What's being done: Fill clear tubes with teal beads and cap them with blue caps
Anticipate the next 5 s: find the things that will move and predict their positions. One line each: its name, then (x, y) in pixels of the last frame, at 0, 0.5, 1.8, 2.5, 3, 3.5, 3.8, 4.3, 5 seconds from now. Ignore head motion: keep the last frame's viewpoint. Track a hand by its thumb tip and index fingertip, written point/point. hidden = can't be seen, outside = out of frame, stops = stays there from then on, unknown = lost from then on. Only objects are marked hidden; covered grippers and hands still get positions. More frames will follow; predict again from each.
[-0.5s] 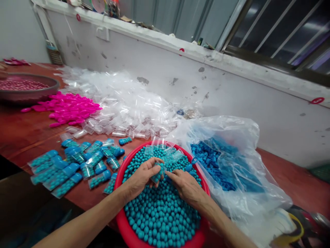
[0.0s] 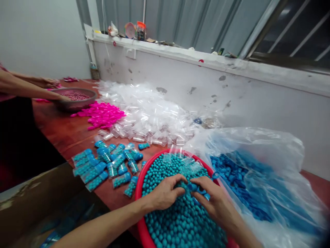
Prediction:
clear plastic tube: (181, 189) (178, 188) (177, 184) (175, 192) (128, 152) (133, 153) stops
blue cap: (193, 187) (186, 185) (182, 179) (176, 183) (136, 156) stops
clear plastic tube: hidden hidden hidden (166, 157) (166, 157) (163, 176) (169, 186) (178, 188) (178, 188)
blue cap: hidden hidden hidden hidden hidden (205, 194) (205, 194) (199, 184) (194, 192)
left hand: (181, 190)/(188, 185) (183, 189)/(187, 181) (181, 184)/(183, 174) (179, 185)/(182, 183) (133, 151)/(131, 140) (163, 178)/(168, 172) (165, 190)/(171, 185) (182, 195)/(187, 196) (183, 195)/(183, 192)
right hand: (191, 190)/(185, 183) (190, 185)/(182, 176) (185, 186)/(183, 171) (167, 201)/(174, 179) (172, 168)/(170, 156) (171, 181)/(167, 174) (188, 195)/(187, 189) (194, 196)/(190, 189) (201, 182)/(197, 181)

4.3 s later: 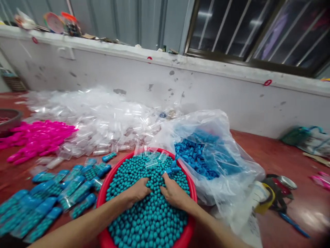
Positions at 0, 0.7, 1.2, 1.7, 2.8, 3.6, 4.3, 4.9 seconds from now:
clear plastic tube: (148, 186) (147, 186) (146, 181) (143, 187) (145, 193) (143, 192) (78, 201) (78, 201)
blue cap: (168, 174) (164, 182) (152, 175) (148, 178) (153, 185) (145, 182) (90, 191) (90, 191)
left hand: (152, 191)/(158, 189) (151, 190)/(152, 188) (148, 182)/(150, 185) (148, 181)/(149, 174) (150, 191)/(154, 179) (148, 185)/(151, 181) (127, 172)/(130, 166) (149, 172)/(150, 172)
right hand: (163, 186)/(160, 182) (167, 172)/(165, 172) (154, 175)/(150, 173) (150, 181)/(145, 184) (154, 183)/(155, 174) (136, 204)/(143, 172) (160, 185)/(157, 180) (161, 178)/(162, 180)

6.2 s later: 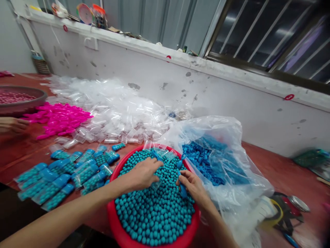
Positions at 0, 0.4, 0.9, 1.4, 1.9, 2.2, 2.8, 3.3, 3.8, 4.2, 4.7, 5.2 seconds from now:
clear plastic tube: (156, 182) (153, 185) (159, 178) (153, 182) (155, 179) (153, 180) (154, 182) (152, 186) (154, 186) (154, 187) (153, 188) (102, 162)
blue cap: (181, 180) (181, 183) (174, 179) (173, 186) (176, 182) (163, 172) (160, 175) (156, 179) (159, 179) (157, 175) (154, 178) (112, 157)
left hand: (158, 176)/(163, 167) (149, 189)/(153, 188) (164, 183)/(164, 182) (162, 178)/(162, 179) (160, 174)/(162, 174) (160, 176)/(160, 178) (160, 179)/(162, 175) (159, 180)/(161, 175) (160, 182)/(162, 175) (158, 181)/(162, 170) (156, 181)/(159, 177) (109, 159)/(112, 149)
right hand: (178, 175)/(177, 175) (177, 179)/(176, 182) (176, 175)/(171, 172) (183, 190)/(168, 186) (178, 189)/(172, 187) (165, 179)/(161, 171) (165, 180)/(159, 177) (162, 184)/(155, 185) (168, 178)/(165, 169) (149, 200)/(157, 171) (146, 198)/(152, 177) (162, 164)/(161, 163)

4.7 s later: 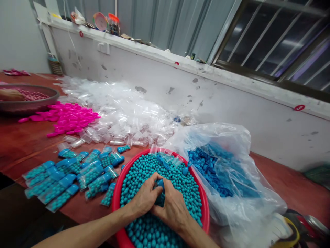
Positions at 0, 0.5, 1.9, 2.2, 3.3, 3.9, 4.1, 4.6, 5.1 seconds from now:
clear plastic tube: (160, 195) (109, 164) stops
blue cap: (160, 184) (119, 159) stops
clear plastic tube: hidden hidden (159, 181) (159, 180) (160, 182) (161, 184) (162, 184) stops
blue cap: hidden (166, 164) (171, 178) (171, 178) (166, 174) (169, 173) (168, 173) (165, 175) (167, 177)
left hand: (163, 187)/(166, 184) (116, 162)/(120, 151) (163, 189)/(164, 187) (165, 187)/(166, 182) (165, 177)/(163, 177) (167, 177)/(167, 176) stops
right hand: (152, 205)/(158, 182) (168, 169)/(166, 169) (172, 181)/(166, 178) (173, 181)/(168, 176) (171, 176)/(164, 172) (174, 177)/(170, 171) (174, 179)/(168, 173) (173, 183)/(164, 178) (174, 176)/(173, 166)

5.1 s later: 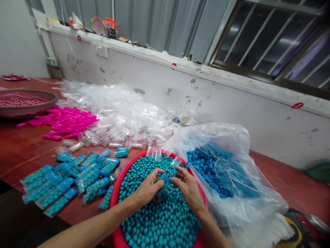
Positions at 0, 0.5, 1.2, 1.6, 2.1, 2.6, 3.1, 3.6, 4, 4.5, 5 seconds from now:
clear plastic tube: (162, 187) (162, 190) (119, 166) (111, 165) stops
blue cap: (166, 178) (163, 178) (129, 161) (117, 160) stops
clear plastic tube: hidden hidden hidden hidden (146, 187) (158, 187) (159, 185) (156, 188) (157, 189) (159, 188) (160, 186)
blue cap: hidden hidden hidden hidden hidden hidden hidden (195, 159) (184, 164) (175, 176) (166, 179)
left hand: (166, 181)/(167, 175) (168, 182)/(169, 174) (129, 165)/(129, 153) (134, 162)/(134, 154) (146, 193)/(148, 189) (165, 187)/(165, 184) (164, 183)/(164, 178) (160, 185)/(161, 181) (163, 179)/(158, 179) unknown
right hand: (172, 177)/(171, 168) (156, 195)/(162, 171) (171, 171)/(174, 157) (169, 170)/(171, 159) (174, 191)/(174, 184) (169, 184)/(166, 184) (171, 185)/(165, 174) (193, 163)/(195, 158) (181, 166)/(179, 161) (171, 181)/(173, 180) (169, 183)/(162, 176)

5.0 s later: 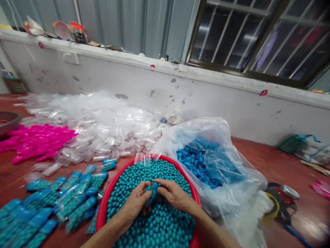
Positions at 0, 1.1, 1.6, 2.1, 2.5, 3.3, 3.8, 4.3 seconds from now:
clear plastic tube: (150, 195) (144, 197) (147, 199) (148, 202) (145, 202) (137, 193) (92, 182) (89, 184)
blue cap: (155, 186) (147, 187) (150, 190) (151, 192) (146, 189) (141, 184) (118, 180) (98, 177)
left hand: (155, 191)/(153, 189) (149, 189)/(149, 182) (151, 193)/(151, 187) (153, 196)/(155, 184) (151, 190)/(152, 180) (140, 186)/(141, 178) (113, 170)/(116, 158) (138, 176)/(144, 164)
right hand: (158, 189)/(151, 184) (152, 193)/(144, 185) (155, 191)/(153, 179) (147, 211)/(150, 173) (141, 220)/(146, 178) (152, 197)/(157, 168) (144, 174)/(145, 159) (156, 178)/(153, 164)

